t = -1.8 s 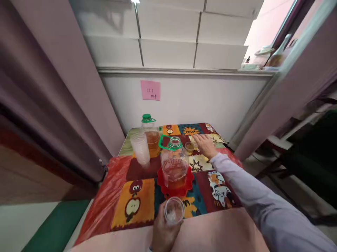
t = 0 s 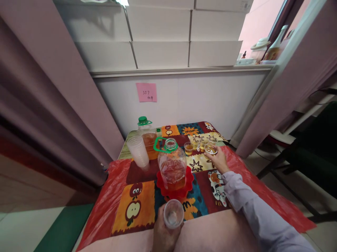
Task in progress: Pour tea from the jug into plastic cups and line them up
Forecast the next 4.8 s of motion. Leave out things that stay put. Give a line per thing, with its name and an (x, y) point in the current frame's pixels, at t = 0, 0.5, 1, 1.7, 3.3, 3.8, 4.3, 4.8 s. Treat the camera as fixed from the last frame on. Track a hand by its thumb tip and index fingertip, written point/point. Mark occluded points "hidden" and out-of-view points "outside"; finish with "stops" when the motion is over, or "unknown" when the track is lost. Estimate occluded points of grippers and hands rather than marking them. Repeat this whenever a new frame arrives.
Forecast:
clear plastic cup: (211, 150) (191, 137) (181, 135) (179, 135) (189, 182) (174, 216) hidden hidden
right hand: (204, 151)/(211, 147) (184, 145)/(184, 131) (179, 145)/(176, 130) (182, 142)/(174, 125) (185, 184)/(195, 158) (178, 250)/(175, 199) (190, 154)/(188, 140) (190, 150)/(190, 141)

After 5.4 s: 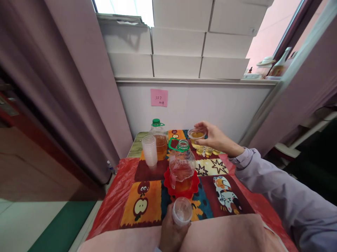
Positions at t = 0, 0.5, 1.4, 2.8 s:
clear plastic cup: (197, 135) (193, 136) (191, 136) (191, 130)
right hand: (194, 142)/(194, 129) (196, 141)/(187, 128) (195, 141)/(185, 128) (190, 137)/(173, 136)

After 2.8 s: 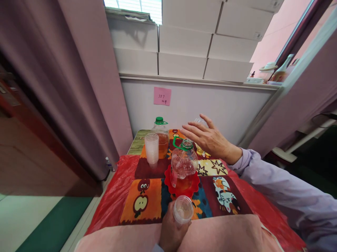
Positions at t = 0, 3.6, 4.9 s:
short stack of clear plastic cups: (183, 211) (181, 209) (141, 169)
left hand: (187, 222)/(182, 203) (188, 213)/(178, 202) (150, 172)/(140, 172)
right hand: (194, 136)/(178, 133) (218, 147)/(218, 140) (212, 210)/(210, 193)

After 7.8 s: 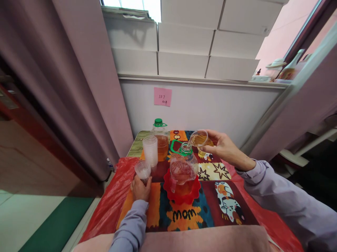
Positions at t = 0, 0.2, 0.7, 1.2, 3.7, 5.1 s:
short stack of clear plastic cups: (143, 172) (143, 172) (141, 173) (142, 172) (147, 173) (151, 172)
clear plastic cup: (203, 154) (203, 154) (203, 154) (203, 154) (204, 152) (194, 137)
left hand: (148, 177)/(141, 175) (149, 177)/(142, 176) (148, 177)/(140, 176) (149, 177)/(141, 177) (154, 177)/(147, 177) (155, 179)/(148, 179)
right hand: (198, 148)/(195, 135) (199, 148)/(195, 134) (200, 146)/(194, 132) (202, 145)/(191, 130) (200, 153)/(206, 149) (198, 143)/(190, 129)

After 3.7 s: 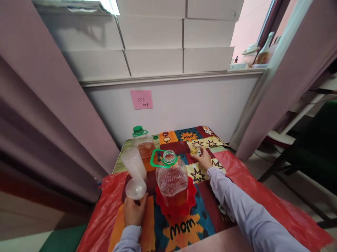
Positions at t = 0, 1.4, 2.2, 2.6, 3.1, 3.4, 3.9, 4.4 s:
short stack of clear plastic cups: (136, 190) (142, 187) (142, 187) (143, 186) (143, 187) (156, 196) (164, 225) (149, 177)
clear plastic cup: (196, 152) (178, 144) (176, 144) (173, 145) (187, 162) (183, 206) (163, 232) hidden
left hand: (145, 193)/(138, 194) (147, 194)/(139, 197) (147, 194)/(139, 196) (147, 195)/(139, 197) (147, 194)/(139, 195) (153, 209)/(148, 202) (163, 243)/(158, 238) (154, 191)/(147, 189)
right hand: (192, 154)/(198, 148) (182, 151)/(170, 136) (183, 148)/(167, 134) (182, 147)/(163, 138) (175, 172)/(182, 145) (175, 224)/(186, 184) outside/(173, 230) (205, 238)/(199, 224)

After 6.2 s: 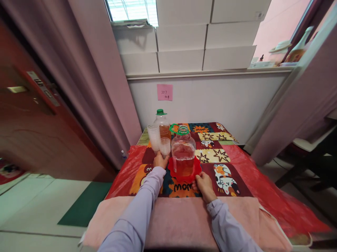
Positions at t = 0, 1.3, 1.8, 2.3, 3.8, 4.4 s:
open tea jug with green handle: (183, 153) (166, 148) (144, 166) stops
red scalloped plate: (184, 169) (181, 167) (181, 167) (187, 171) (193, 173) (187, 145)
left hand: (168, 156)/(164, 155) (147, 142)/(161, 140) (130, 157)/(142, 155) (182, 198)/(181, 185) (172, 187)/(172, 174) (175, 188)/(178, 185)
right hand: (195, 178)/(197, 177) (184, 148)/(173, 141) (159, 160)/(155, 154) (204, 169)/(208, 167) (205, 174)/(205, 171) (205, 148)/(204, 141)

